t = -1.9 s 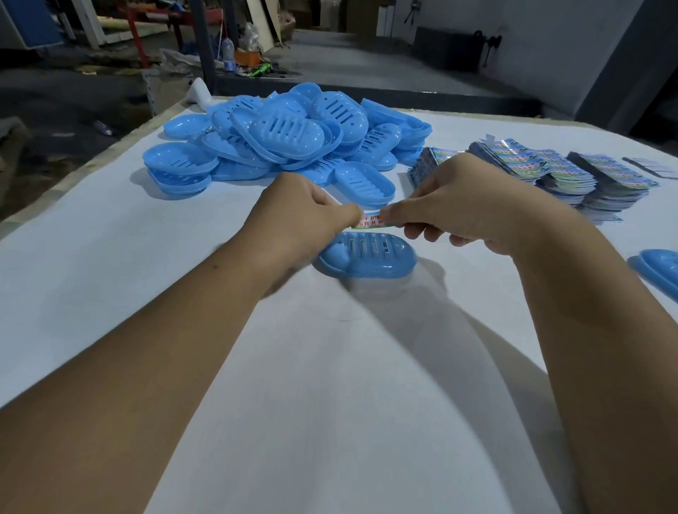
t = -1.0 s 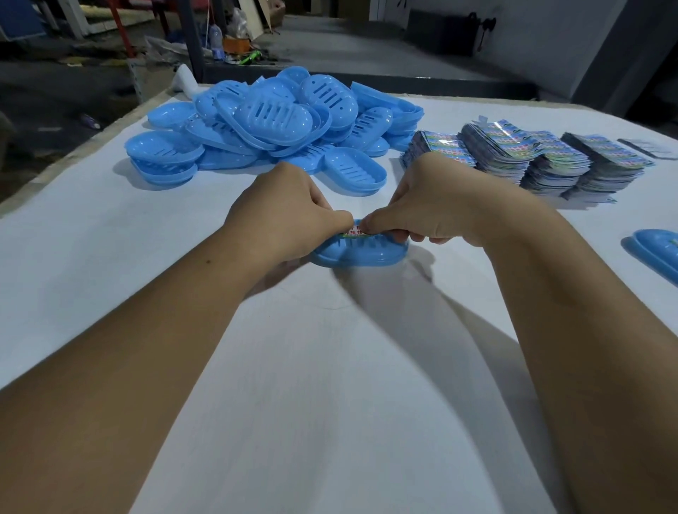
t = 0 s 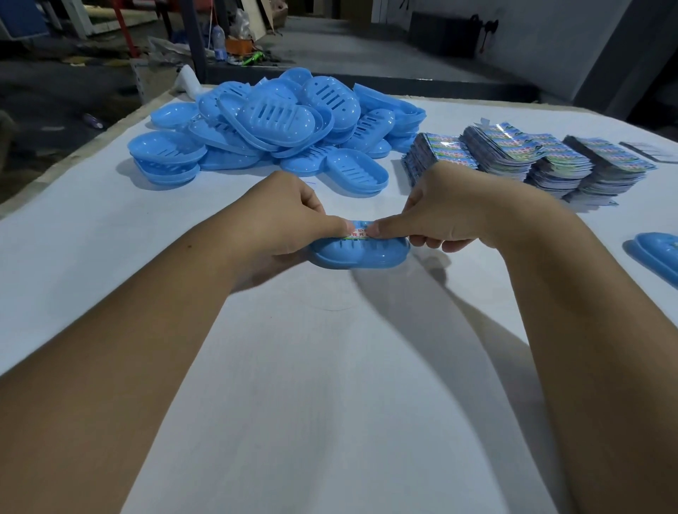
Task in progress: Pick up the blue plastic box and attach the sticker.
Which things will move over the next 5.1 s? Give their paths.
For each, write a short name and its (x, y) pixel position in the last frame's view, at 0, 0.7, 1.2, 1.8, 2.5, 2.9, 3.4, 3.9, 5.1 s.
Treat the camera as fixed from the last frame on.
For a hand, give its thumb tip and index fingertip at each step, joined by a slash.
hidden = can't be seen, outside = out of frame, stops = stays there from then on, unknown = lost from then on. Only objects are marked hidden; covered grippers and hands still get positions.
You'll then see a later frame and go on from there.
blue slotted plastic soap box: (359, 249) (374, 232) (625, 257) outside (674, 244) stops
blue slotted plastic soap box: (356, 172) (356, 172) (356, 172) (356, 172) (356, 172) (342, 171) (354, 199) (360, 227) (344, 222)
sheet of colorful stickers: (445, 147) (445, 147) (445, 147) (445, 147) (445, 147) (445, 147) (445, 147) (441, 147) (367, 191)
small colorful sticker: (358, 230) (394, 223) (668, 258) outside outside stops
left hand: (354, 231)/(324, 231) (322, 161)/(293, 204) (282, 188)/(265, 207) (302, 189)/(281, 212) (319, 198)/(294, 223) (318, 202)/(310, 165) (363, 233)/(344, 166) (372, 251)/(361, 194) (345, 179)/(349, 197)
right hand: (359, 226)/(387, 233) (354, 259)/(366, 210) (592, 258)/(625, 248) (660, 251)/outside (378, 178)/(377, 160) (380, 182)/(376, 187) (392, 171)/(386, 187) (464, 175)/(449, 184) (376, 137)/(387, 119)

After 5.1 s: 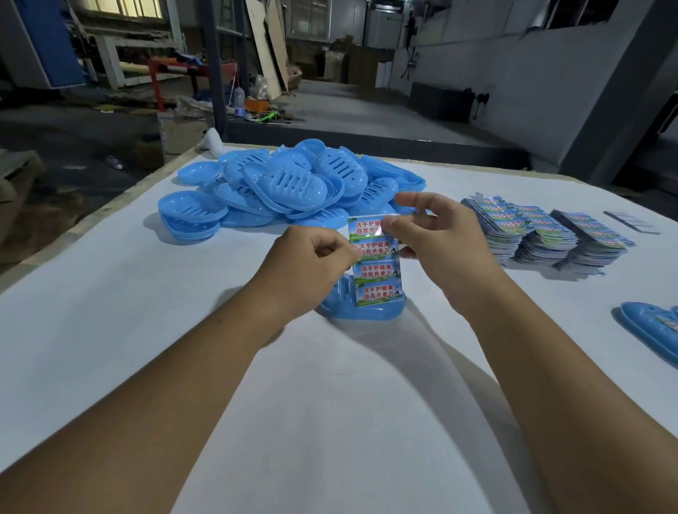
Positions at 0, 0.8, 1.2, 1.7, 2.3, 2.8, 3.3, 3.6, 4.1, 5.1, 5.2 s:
sheet of colorful stickers: (375, 260) (369, 269) (366, 272) (338, 273) (273, 291) (287, 307) stops
small colorful sticker: hidden hidden hidden (369, 237) (375, 240) (361, 256) (360, 248) (359, 251) (362, 254) (365, 288) (365, 288)
left hand: (355, 248)/(358, 265) (348, 227)/(350, 245) (351, 228)/(356, 244) (313, 230)/(317, 247) (257, 253)/(243, 259) (364, 249)/(366, 254) (362, 240)/(360, 247) (354, 235)/(345, 250) (352, 245)/(334, 259) (359, 273)/(334, 289) (357, 273)/(333, 287)
right hand: (384, 213)/(393, 198) (363, 223)/(363, 238) (363, 232)/(360, 240) (387, 232)/(384, 246) (384, 231)/(392, 244) (363, 245)/(374, 259) (360, 237)/(363, 254) (372, 236)/(380, 255) (380, 248)/(386, 266) (365, 279)/(397, 293) (364, 280)/(395, 292)

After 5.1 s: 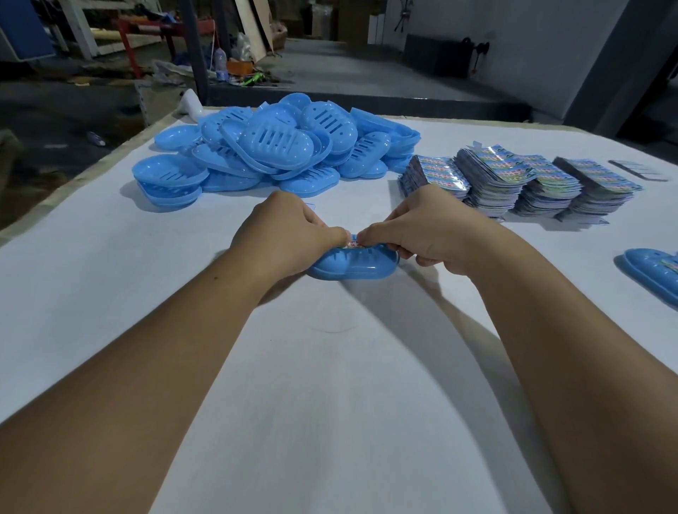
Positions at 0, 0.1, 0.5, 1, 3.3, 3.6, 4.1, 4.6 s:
blue slotted plastic soap box: (354, 262) (355, 263) (355, 263) (356, 265) (648, 255) stops
sheet of colorful stickers: (275, 269) (275, 269) (275, 269) (275, 269) (275, 269) (275, 269) (270, 264) (273, 251)
small colorful sticker: (353, 242) (353, 242) (353, 243) (353, 244) hidden outside stops
left hand: (350, 232)/(325, 249) (347, 232)/(324, 248) (346, 237)/(324, 251) (351, 236)/(323, 247) (304, 214)/(292, 227) (286, 203)/(282, 216) (296, 249)/(259, 216) (271, 233)/(267, 200)
right hand: (356, 237)/(391, 251) (355, 238)/(389, 250) (357, 241)/(392, 250) (351, 241)/(387, 255) (585, 232)/(599, 227) (386, 225)/(396, 233) (324, 232)/(325, 226) (324, 234)/(326, 227)

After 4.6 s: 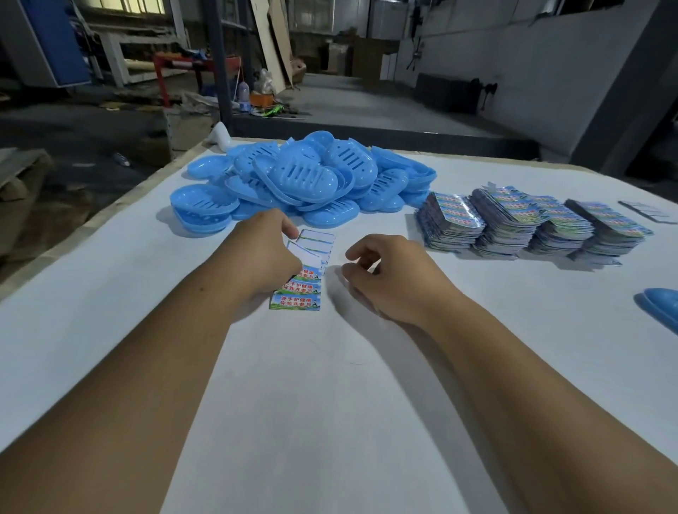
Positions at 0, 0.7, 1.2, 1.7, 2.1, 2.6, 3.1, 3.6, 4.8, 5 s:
blue slotted plastic soap box: (304, 177) (298, 175) (362, 221) (378, 284) stops
sheet of colorful stickers: (299, 280) (300, 277) (298, 282) (297, 276) (317, 236) (371, 223) (376, 226) (367, 227) (298, 276) (304, 294)
left hand: (295, 262)/(294, 231) (280, 245)/(287, 227) (311, 252)/(280, 241) (318, 267)/(289, 233) (320, 213)/(305, 191) (342, 207)/(334, 181) (361, 216)/(354, 187) (363, 213)/(357, 188) (286, 244)/(286, 251) (368, 232)/(365, 244)
right hand: (346, 265)/(348, 258) (298, 200)/(316, 157) (368, 247)/(376, 190) (396, 314)/(387, 252) (375, 234)/(375, 231) (384, 213)/(378, 238) (376, 217)/(385, 227) (376, 216)/(369, 229) (387, 227)/(394, 244) (381, 234)/(389, 251)

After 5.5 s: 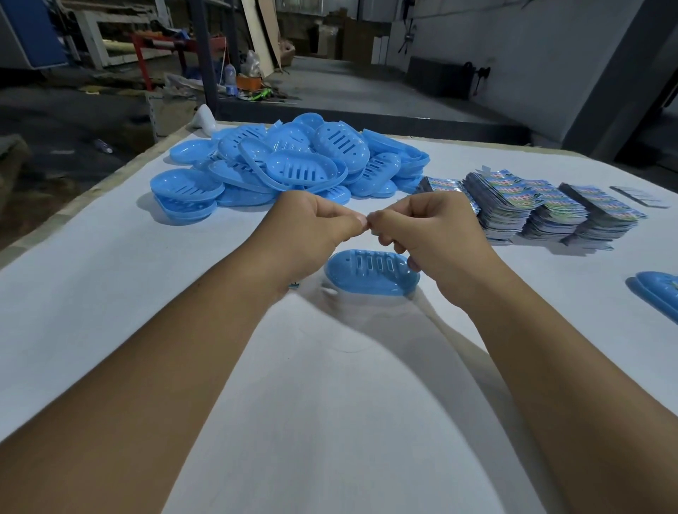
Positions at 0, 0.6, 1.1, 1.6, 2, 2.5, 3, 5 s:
blue slotted plastic soap box: (372, 272) (372, 272) (372, 272) (376, 276) (379, 278) (380, 279) (382, 280) outside
small colorful sticker: (368, 223) (367, 227) (375, 251) (378, 259) (381, 262) (381, 263) (379, 262) outside
left hand: (365, 220)/(369, 227) (356, 213)/(353, 227) (369, 242)/(353, 256) (361, 248)/(340, 263) (361, 251)/(344, 271) (360, 252)/(344, 266) (369, 251)/(344, 257) (315, 237)/(308, 232)
right hand: (371, 219)/(375, 234) (377, 225)/(386, 244) (375, 243)/(403, 264) (379, 256)/(410, 260) (381, 259)/(400, 267) (382, 259)/(401, 271) (373, 254)/(402, 273) (660, 300)/outside

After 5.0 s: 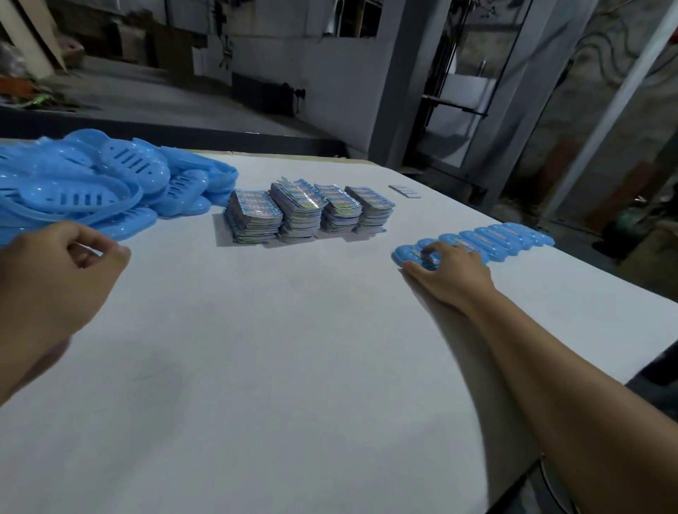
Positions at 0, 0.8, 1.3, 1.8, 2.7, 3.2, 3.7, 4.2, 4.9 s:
blue slotted plastic soap box: (415, 258) (362, 257) stops
blue slotted plastic soap box: (70, 196) (70, 196) (49, 194) (92, 148) (169, 296) stops
sheet of colorful stickers: hidden (81, 305) (81, 305) (81, 305) (81, 305) (62, 307) (77, 307) (71, 302) (96, 251)
small colorful sticker: (423, 254) hidden hidden hidden (401, 258) hidden hidden hidden hidden
left hand: (104, 267)/(94, 263) (82, 272)/(40, 285) (61, 269)/(33, 253) (83, 226)/(25, 195) (160, 336)/(159, 280) (82, 293)/(31, 258) (90, 295)/(56, 257) (74, 289)/(66, 250) (124, 239)/(73, 181)
right hand: (405, 261)/(422, 254) (141, 257)/(156, 261) (77, 200)/(83, 186) (94, 170)/(98, 183) (218, 235)/(208, 217) (204, 243)/(189, 238) (202, 246)/(185, 240) (195, 248)/(181, 241) (135, 243)/(147, 229)

